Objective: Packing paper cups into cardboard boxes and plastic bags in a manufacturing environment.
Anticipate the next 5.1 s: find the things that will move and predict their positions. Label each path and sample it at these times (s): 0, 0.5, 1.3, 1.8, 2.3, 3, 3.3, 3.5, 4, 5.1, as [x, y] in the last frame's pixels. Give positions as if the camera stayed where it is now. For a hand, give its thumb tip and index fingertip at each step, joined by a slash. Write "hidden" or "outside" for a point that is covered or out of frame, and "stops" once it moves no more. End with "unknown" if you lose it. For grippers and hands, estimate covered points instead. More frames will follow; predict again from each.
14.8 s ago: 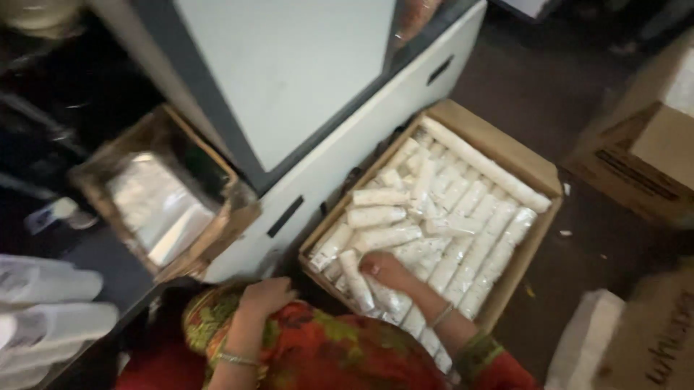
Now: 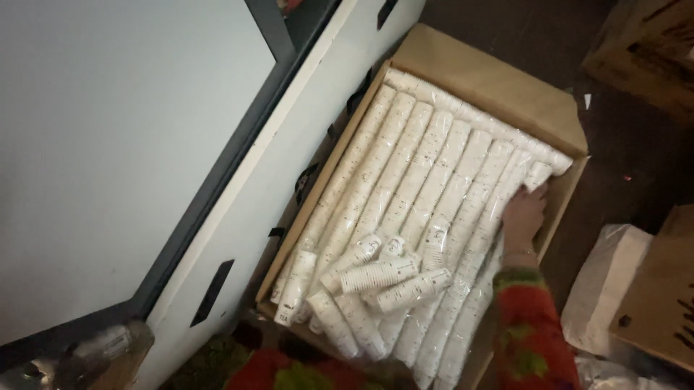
stack of white paper cups: [380, 274] [380, 274] [346, 306] [291, 385] [283, 359] [276, 368] [295, 348] [299, 363] outside [258, 265]
stack of white paper cups: [414, 290] [414, 290] [414, 290] [414, 290] [414, 290] [416, 288] [417, 287] [406, 256] [393, 228] hidden
stack of white paper cups: [363, 327] [363, 327] [363, 327] [363, 327] [363, 327] [363, 327] [363, 327] [363, 327] [363, 327] [378, 341]
long plastic-wrapped sleeve of cups: [490, 276] [483, 263] outside stops
right hand: [520, 189]/[544, 188] [435, 304]/[459, 282] [395, 279]/[396, 257] [347, 325]/[332, 299] [364, 271]/[339, 249] [337, 330]/[301, 322] [430, 307]/[406, 268] [429, 275]/[421, 238] [408, 239]/[374, 224] [368, 321]/[376, 297]

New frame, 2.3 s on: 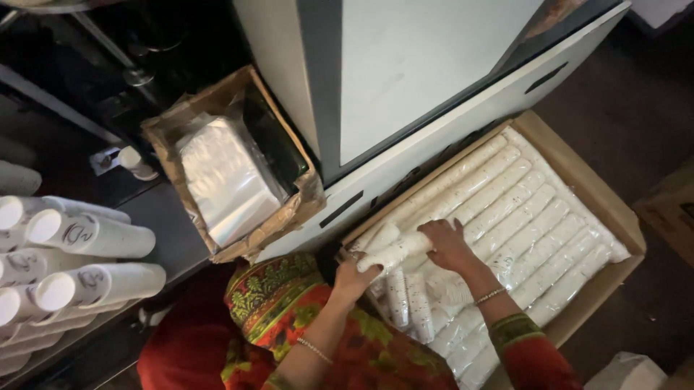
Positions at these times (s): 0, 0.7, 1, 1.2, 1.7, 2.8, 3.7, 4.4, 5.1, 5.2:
stack of white paper cups: [395, 251] [408, 242] [414, 243] [414, 251] [426, 259] [443, 171] stops
stack of white paper cups: [447, 286] [452, 291] [454, 293] [452, 268] [464, 232] hidden hidden hidden hidden hidden
stack of white paper cups: [397, 297] [397, 297] [397, 297] [397, 297] [397, 297] [393, 291] [421, 226] [402, 267] [479, 186] [468, 169]
stack of white paper cups: [420, 307] [420, 307] [420, 307] [420, 307] [420, 307] [419, 307] [443, 201] [455, 292] hidden hidden
left hand: [378, 265]/[368, 255] [390, 294]/[386, 271] [387, 291]/[380, 264] [387, 295]/[382, 267] [386, 303]/[389, 277] [369, 256]/[364, 251] [390, 279]/[381, 248] [373, 285]/[379, 253] [424, 238]/[407, 218] [413, 228]/[399, 214]
right hand: [430, 252]/[420, 228] [408, 272]/[384, 256] [470, 300]/[459, 267] [474, 281]/[478, 251] [483, 234]/[464, 213] [409, 297]/[419, 285] [424, 221]/[435, 201] [471, 319]/[467, 285] [508, 198]/[485, 177] [502, 196]/[493, 174]

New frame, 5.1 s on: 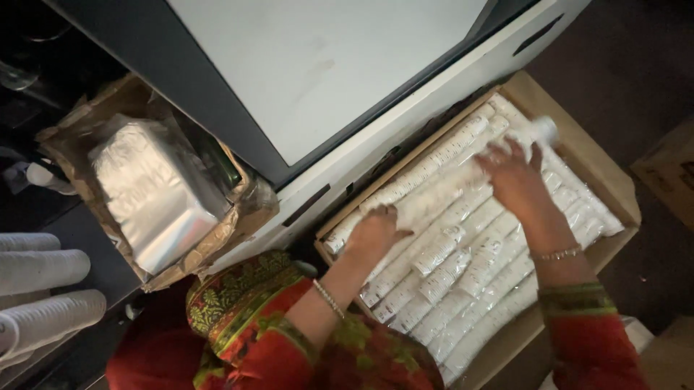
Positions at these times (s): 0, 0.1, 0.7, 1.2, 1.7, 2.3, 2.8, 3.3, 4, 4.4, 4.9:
stack of white paper cups: [428, 166] [428, 166] [428, 166] [428, 166] [428, 166] [473, 136] [468, 141] [458, 151] [451, 157] stops
stack of white paper cups: [466, 177] [455, 157] [453, 150] [454, 151] [473, 180] [474, 178] [468, 179] stops
stack of white paper cups: [439, 249] [439, 249] [388, 267] [385, 269] [383, 271] [383, 275] [382, 270] [382, 270] [385, 265] [386, 264] [398, 266]
stack of white paper cups: [445, 276] [445, 276] [445, 276] [445, 276] [445, 276] [445, 276] [445, 276] [445, 276] [429, 253] [416, 264] hidden
left hand: [407, 237]/[389, 215] [395, 226]/[380, 211] [391, 282]/[372, 261] [373, 286]/[363, 268] [373, 288]/[362, 270] [371, 291]/[360, 270] [369, 286]/[360, 272] [370, 286]/[359, 265] [372, 281]/[360, 259] [368, 275]/[357, 257] [364, 283]/[352, 264]
right hand: [498, 188]/[473, 166] [492, 184]/[482, 161] [386, 288]/[385, 264] [449, 137]/[446, 129] [459, 193]/[465, 186] [407, 214]/[405, 209] [457, 191]/[455, 191] [463, 151]/[460, 150] [434, 272]/[441, 242] [415, 276]/[412, 248] [464, 260]/[485, 267]

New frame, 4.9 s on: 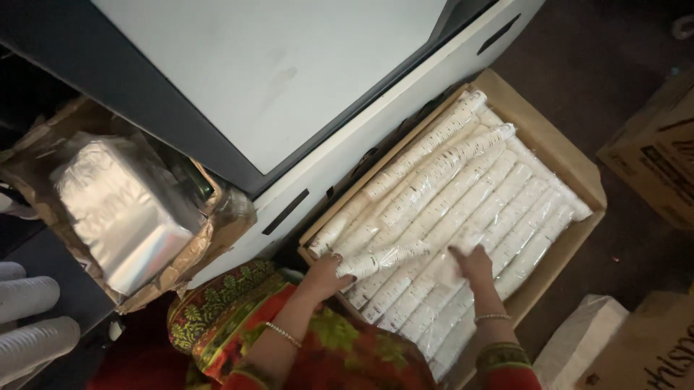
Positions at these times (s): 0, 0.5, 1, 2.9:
stack of white paper cups: [385, 259] [409, 250] [459, 202] hidden
stack of white paper cups: [460, 255] [469, 231] hidden hidden
left hand: [353, 279]/[340, 261] [356, 276]/[347, 259] [416, 250]/[398, 232] [155, 349]/[157, 342]
right hand: [450, 247]/[471, 251] [459, 228]/[453, 227] [507, 174]/[494, 185] outside

